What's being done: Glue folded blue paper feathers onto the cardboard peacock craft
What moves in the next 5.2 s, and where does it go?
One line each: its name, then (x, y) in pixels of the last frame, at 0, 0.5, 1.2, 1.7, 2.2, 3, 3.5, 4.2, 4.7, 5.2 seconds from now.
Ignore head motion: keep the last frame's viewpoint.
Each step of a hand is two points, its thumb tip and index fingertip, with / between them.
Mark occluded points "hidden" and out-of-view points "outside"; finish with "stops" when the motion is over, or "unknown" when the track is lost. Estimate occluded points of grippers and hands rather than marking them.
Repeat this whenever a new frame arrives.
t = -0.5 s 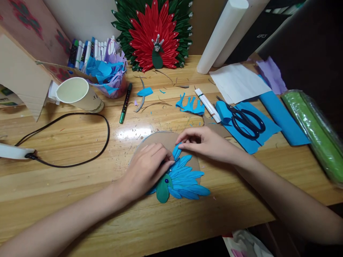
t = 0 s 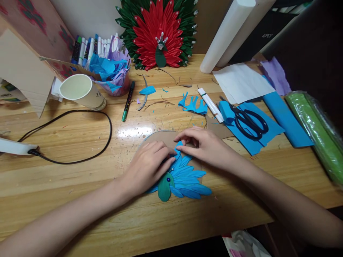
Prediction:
folded blue paper feather: (178, 148) (178, 152) (175, 155) (174, 156) (174, 156) (173, 158) (173, 158) (177, 151) stops
left hand: (175, 161)/(174, 157) (174, 161)/(178, 156) (162, 145)/(167, 147) (162, 146)/(166, 147) (163, 146)/(166, 148) (162, 146)/(165, 148) (163, 146)/(165, 149) (170, 159)/(175, 157) (172, 159)/(179, 154) (171, 158)/(177, 155)
right hand: (179, 147)/(176, 142) (184, 151)/(180, 151) (180, 149)/(176, 151) (178, 150)/(175, 152) (179, 151)/(176, 152) (177, 155)/(175, 156) (175, 157)/(174, 157) (185, 151)/(182, 152) (188, 150)/(182, 152) (188, 145)/(177, 136)

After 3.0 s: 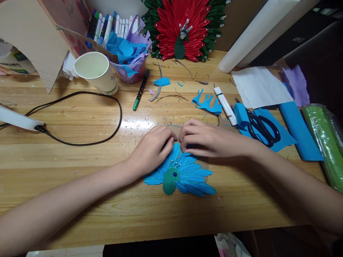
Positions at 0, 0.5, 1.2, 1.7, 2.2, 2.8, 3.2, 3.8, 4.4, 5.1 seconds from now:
cardboard peacock craft with blue feathers: (172, 161) (172, 161) (172, 161) (172, 161) (172, 161) (172, 161) (168, 163) (165, 141) (168, 136) (164, 127)
folded blue paper feather: (183, 153) (182, 154) (188, 147) (189, 146) (187, 148) (187, 148) (181, 151) (181, 131) (181, 123) (174, 110)
left hand: (173, 140)/(175, 142) (174, 140)/(174, 144) (181, 154)/(185, 153) (182, 154)/(189, 150) (182, 153)/(187, 151) (164, 128)/(167, 133) (142, 194)/(147, 138) (142, 141)/(150, 135) (142, 138)/(151, 129) (132, 129)/(136, 125)
right hand: (188, 151)/(185, 152) (186, 153)/(184, 152) (197, 148)/(193, 148) (199, 147)/(192, 148) (199, 142)/(188, 132) (213, 124)/(202, 119) (197, 141)/(192, 138) (189, 125)/(191, 119) (203, 112)/(200, 120) (206, 115)/(202, 124)

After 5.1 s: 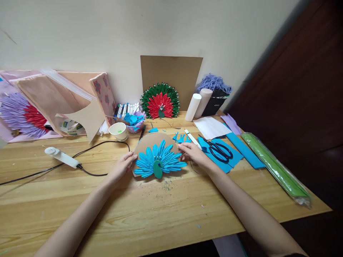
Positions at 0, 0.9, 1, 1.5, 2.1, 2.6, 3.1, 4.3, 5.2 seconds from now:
cardboard peacock craft with blue feathers: (158, 156) (156, 155) (156, 156) (158, 157) (158, 165) (159, 165) (158, 165) (159, 170) (159, 170)
left hand: (140, 156)/(142, 155) (137, 152)/(139, 155) (138, 153)/(139, 155) (139, 154)/(140, 158) (143, 159)/(144, 164) (144, 160)/(145, 163) (144, 160)/(144, 163) (145, 161)/(144, 168) (145, 161)/(145, 167)
right hand: (177, 145)/(179, 151) (173, 151)/(176, 152) (174, 150)/(176, 152) (175, 148)/(177, 152) (168, 162)/(165, 162) (169, 163)/(167, 162) (168, 166)/(167, 167) stops

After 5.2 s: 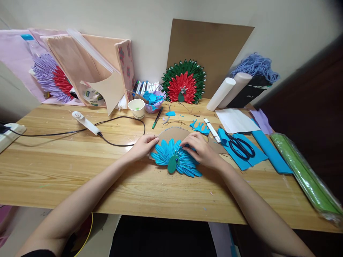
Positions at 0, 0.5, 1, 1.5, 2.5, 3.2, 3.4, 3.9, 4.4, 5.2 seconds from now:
cardboard peacock craft with blue feathers: (173, 151) (172, 149) (172, 150) (173, 150) (173, 150) (176, 142) (179, 144) (180, 147) stops
folded blue paper feather: hidden hidden hidden hidden hidden (186, 134) (188, 137) stops
right hand: (185, 148)/(180, 148) (184, 148)/(182, 147) (183, 150)/(180, 148) (182, 148)/(179, 148) (184, 149)/(182, 150) (193, 133)/(191, 136) (192, 134)/(194, 133) (188, 138)/(190, 140) (188, 140)/(190, 141) (192, 134)/(192, 136)

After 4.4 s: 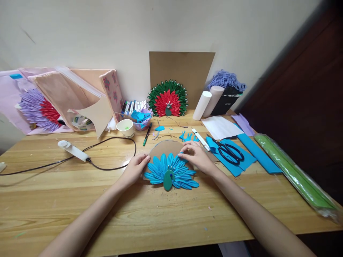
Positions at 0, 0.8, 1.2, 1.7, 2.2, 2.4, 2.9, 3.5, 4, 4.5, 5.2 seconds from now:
small blue paper piece: (160, 128) (160, 128) (160, 128) (160, 128) (160, 128) (160, 128) (160, 125) (181, 149) stops
left hand: (153, 157)/(154, 162) (152, 157)/(154, 161) (152, 156)/(153, 161) (151, 156)/(153, 160) (149, 156)/(151, 161) (145, 148)/(146, 148) (160, 128)/(159, 128) (185, 150)/(181, 152) (184, 147)/(182, 153) stops
right hand: (178, 155)/(181, 155) (181, 148)/(182, 149) (182, 154)/(180, 156) (186, 147)/(183, 148) (203, 135)/(203, 136) (199, 138)/(196, 139) (195, 141)/(192, 142) (185, 145)/(185, 145) (186, 146)/(184, 146) (186, 149)/(183, 148) (188, 149)/(189, 150)

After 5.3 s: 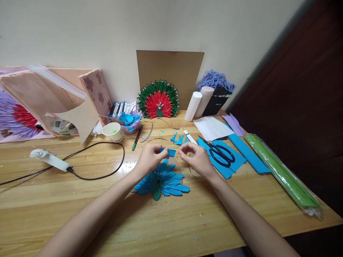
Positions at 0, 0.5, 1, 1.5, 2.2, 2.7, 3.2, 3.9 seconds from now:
left hand: (169, 149)/(170, 156) (174, 150)/(174, 155) (172, 153)/(174, 152) (169, 155)/(170, 156) (167, 151)/(168, 153) (172, 146)/(173, 155) (173, 155)/(172, 161) (172, 154)/(171, 159)
right hand: (179, 151)/(180, 152) (178, 153)/(174, 152) (177, 153)/(174, 153) (178, 153)/(177, 155) (179, 152)/(179, 154) (179, 153)/(178, 154) (178, 154)/(175, 156) (175, 158)/(171, 158)

